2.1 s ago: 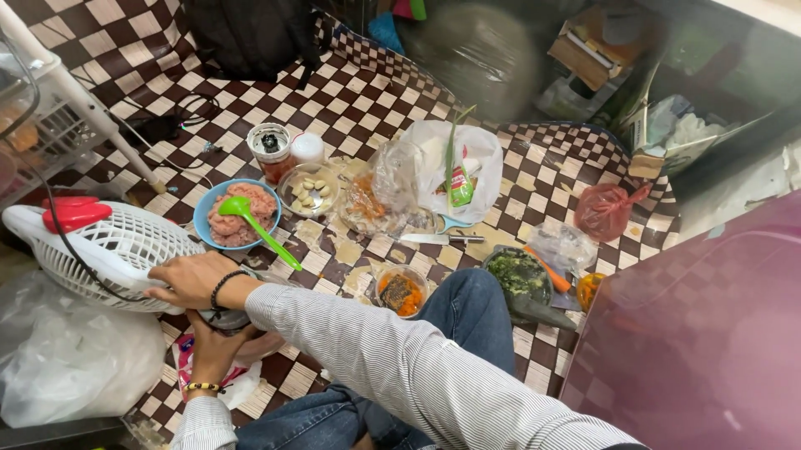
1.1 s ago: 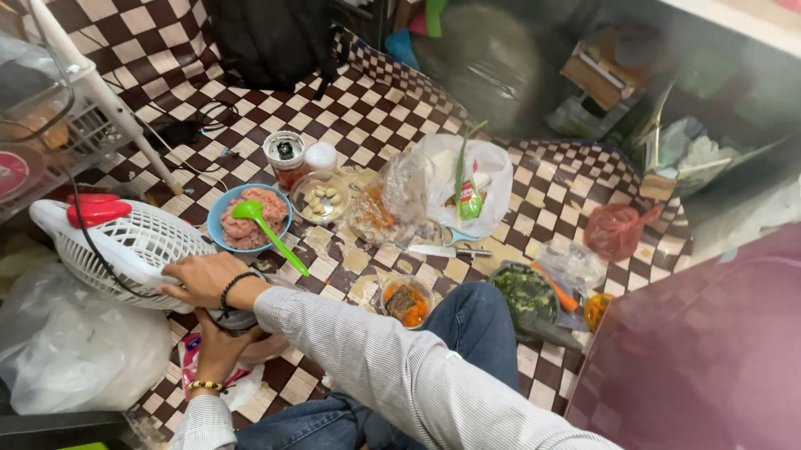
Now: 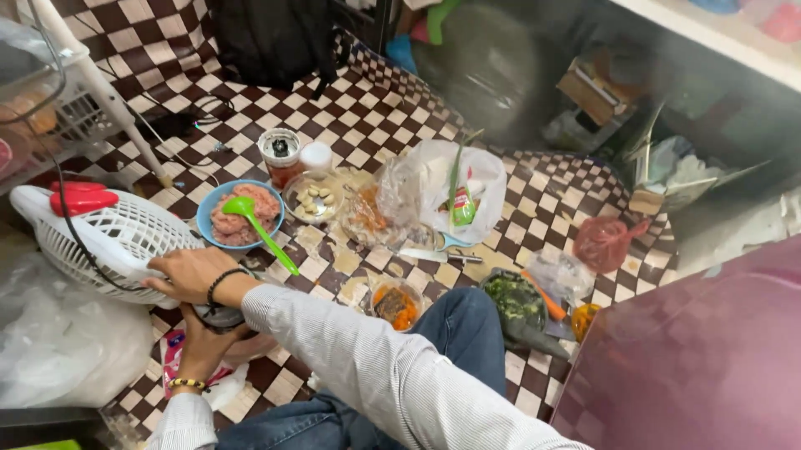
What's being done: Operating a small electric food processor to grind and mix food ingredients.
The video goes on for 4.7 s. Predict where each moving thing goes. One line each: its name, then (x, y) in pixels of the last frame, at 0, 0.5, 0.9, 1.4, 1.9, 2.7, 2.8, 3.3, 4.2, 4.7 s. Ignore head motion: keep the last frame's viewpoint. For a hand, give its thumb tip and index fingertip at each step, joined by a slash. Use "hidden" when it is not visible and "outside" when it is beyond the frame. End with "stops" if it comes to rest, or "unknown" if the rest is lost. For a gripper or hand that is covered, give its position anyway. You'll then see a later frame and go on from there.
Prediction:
left hand: (251, 324)/(192, 285) (260, 333)/(200, 295) (261, 330)/(200, 292) (258, 333)/(196, 294) (259, 330)/(201, 290) (250, 328)/(189, 290) (252, 327)/(190, 292) (263, 331)/(204, 297) (268, 329)/(208, 293) (263, 332)/(202, 295)

